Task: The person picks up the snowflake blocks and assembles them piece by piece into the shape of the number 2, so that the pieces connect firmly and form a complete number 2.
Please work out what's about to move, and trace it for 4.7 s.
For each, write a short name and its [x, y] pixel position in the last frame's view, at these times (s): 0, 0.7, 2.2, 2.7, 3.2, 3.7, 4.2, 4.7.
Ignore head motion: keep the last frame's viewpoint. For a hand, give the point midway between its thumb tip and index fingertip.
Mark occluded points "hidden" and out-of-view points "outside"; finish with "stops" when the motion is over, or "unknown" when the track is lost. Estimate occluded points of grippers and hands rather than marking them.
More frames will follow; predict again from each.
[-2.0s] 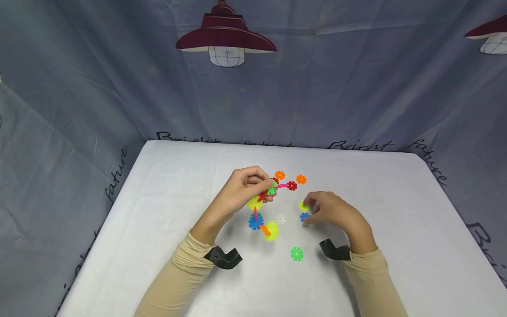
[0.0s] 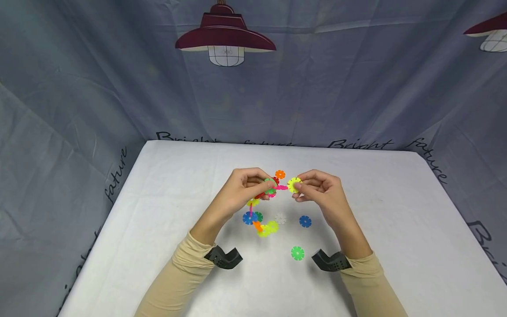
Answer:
multicolored snowflake block chain: [253, 203] [251, 201] [253, 202] [254, 220] [256, 221] [254, 219] [252, 220] [249, 219]
yellow snowflake block: [294, 185] [294, 186] [290, 189] [284, 195] [282, 189] [281, 189] [280, 190] [280, 195]
blue snowflake block: [305, 221] [305, 221] [305, 221] [305, 221] [305, 221] [303, 219] [292, 193] [295, 191]
left hand: [280, 187] [278, 185] [280, 187] [288, 194] [284, 191] [283, 190] [284, 191] [284, 194]
right hand: [301, 185] [300, 186] [296, 189] [288, 190] [293, 202] [309, 224] [298, 194] [298, 194]

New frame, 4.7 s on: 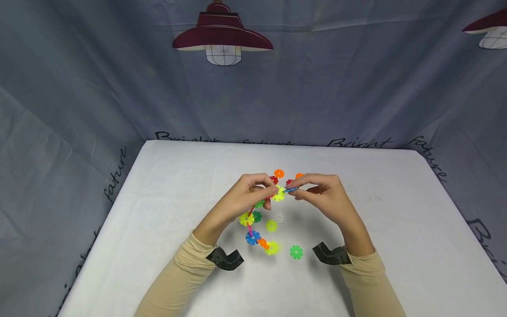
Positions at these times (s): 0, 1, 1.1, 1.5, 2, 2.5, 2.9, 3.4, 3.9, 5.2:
blue snowflake block: [292, 190] [281, 196] [281, 194] [282, 185] stops
white snowflake block: [279, 217] [279, 217] [279, 217] [279, 217] [280, 217] [279, 196] [289, 180] [293, 181] [294, 181] [298, 180]
right hand: [295, 194] [288, 198] [287, 197] [273, 201] [287, 221] [283, 201] [294, 182] [298, 181] [297, 181] [301, 181]

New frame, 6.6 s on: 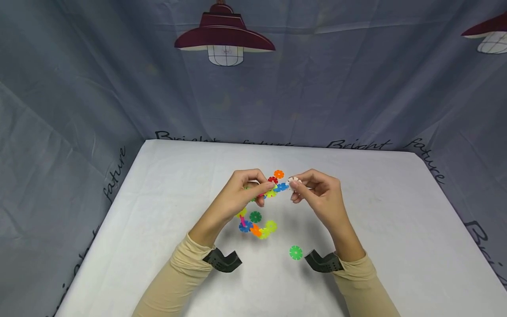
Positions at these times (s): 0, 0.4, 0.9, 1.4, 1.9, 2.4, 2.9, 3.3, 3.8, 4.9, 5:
multicolored snowflake block chain: [242, 213] [243, 218] [248, 225] [241, 221] [240, 212] [238, 211] [239, 213] [240, 215] stops
yellow snowflake block: [270, 193] [274, 198] [270, 198] [261, 203] [256, 198] [254, 197] [256, 199] [257, 204] [255, 205] stops
blue snowflake block: [281, 188] [285, 192] [279, 192] [272, 194] [265, 191] [262, 189] [264, 191] [266, 197] [264, 198] stops
white snowflake block: [293, 182] [293, 184] [286, 185] [280, 189] [273, 184] [270, 181] [272, 184] [274, 191] [273, 193] stops
light green snowflake block: [296, 253] [296, 253] [296, 253] [296, 253] [296, 253] [296, 250] [294, 230] [287, 183] [284, 186] [281, 191] [278, 188]
right hand: [295, 185] [295, 185] [289, 184] [289, 185] [295, 247] [302, 254] [300, 232] [294, 188] [293, 191] [281, 191] [276, 195]

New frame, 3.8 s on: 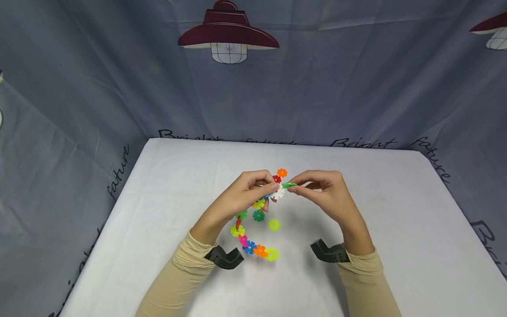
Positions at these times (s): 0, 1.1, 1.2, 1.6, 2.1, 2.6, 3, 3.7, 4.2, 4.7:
light green snowflake block: [289, 185] [286, 190] [283, 187] [281, 182] [280, 181] [280, 182] [280, 182] [280, 182] [278, 182] [277, 178]
dark green snowflake block: [258, 215] [258, 215] [258, 215] [258, 215] [267, 199] [291, 177] [292, 175] [293, 173] [289, 171] [288, 169]
left hand: [283, 192] [281, 193] [280, 191] [278, 185] [277, 184] [279, 187] [278, 186] stops
right hand: [297, 190] [285, 190] [280, 193] [267, 220] [272, 203] [296, 174] [297, 172] [297, 172] [290, 176] [291, 175]

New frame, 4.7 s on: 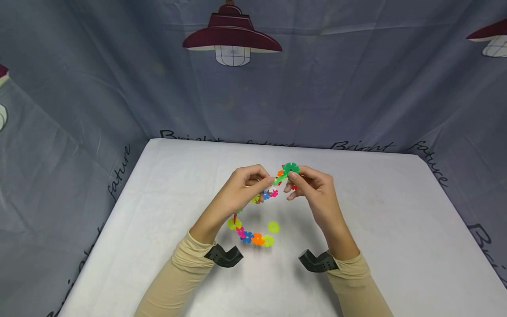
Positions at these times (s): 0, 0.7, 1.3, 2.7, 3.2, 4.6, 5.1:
multicolored snowflake block chain: [239, 212] [239, 212] [240, 214] [238, 204] [234, 206] [252, 184] [254, 184]
yellow snowflake block: [256, 199] [256, 199] [256, 201] [254, 182] [254, 183] [253, 198] [256, 198]
blue snowflake block: hidden hidden hidden [265, 182] [265, 185] [253, 205] [258, 206]
white snowflake block: [272, 187] [271, 187] [272, 189] [275, 178] [275, 183] [252, 213] [258, 214]
light green snowflake block: [280, 179] [280, 180] [280, 181] [287, 176] [287, 184] [251, 223] [258, 223]
dark green snowflake block: [291, 170] [289, 172] [289, 174] [298, 173] [298, 185] [250, 230] [258, 231]
left hand: [279, 184] [278, 183] [278, 184] [273, 182] [273, 187] [254, 220] [256, 226]
right hand: [292, 176] [295, 171] [294, 173] [300, 176] [297, 179] [263, 207] [270, 198]

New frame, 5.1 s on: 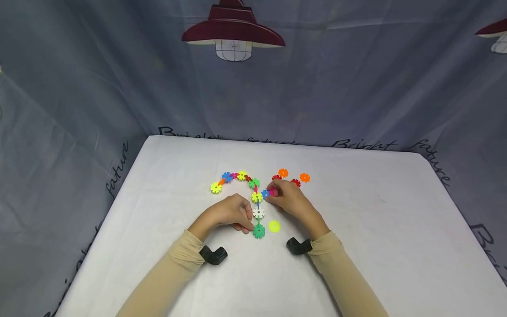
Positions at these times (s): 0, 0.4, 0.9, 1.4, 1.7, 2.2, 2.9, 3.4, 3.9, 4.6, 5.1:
multicolored snowflake block chain: [254, 183] [255, 181] [252, 171] [255, 172] [254, 173] [261, 176] [269, 175] stops
yellow snowflake block: [257, 197] [258, 194] [252, 184] [255, 185] [254, 185] [259, 190] [264, 186] stops
blue snowflake block: [258, 205] [259, 202] [253, 192] [255, 192] [254, 192] [257, 197] [259, 192] stops
white snowflake block: [258, 213] [258, 210] [252, 199] [254, 199] [254, 200] [255, 204] [256, 198] stops
light green snowflake block: [259, 222] [259, 219] [252, 206] [253, 207] [252, 208] [251, 211] [250, 205] stops
dark green snowflake block: [259, 232] [259, 228] [251, 215] [251, 216] [250, 217] [247, 219] [246, 212] stops
blue snowflake block: [266, 194] [271, 203] [261, 208] [257, 211] [257, 211] [257, 215] [255, 210] stops
red snowflake block: [295, 183] [295, 183] [295, 183] [295, 183] [295, 183] [297, 185] [298, 188] [276, 201] [265, 208] [262, 212] [262, 211]
left hand: [257, 226] [257, 217] [251, 209] [246, 207] [248, 209] [253, 214] [253, 208] stops
right hand: [271, 197] [276, 205] [266, 211] [262, 214] [262, 213] [291, 184] [300, 189] [282, 198] [270, 206] [265, 208] [264, 207]

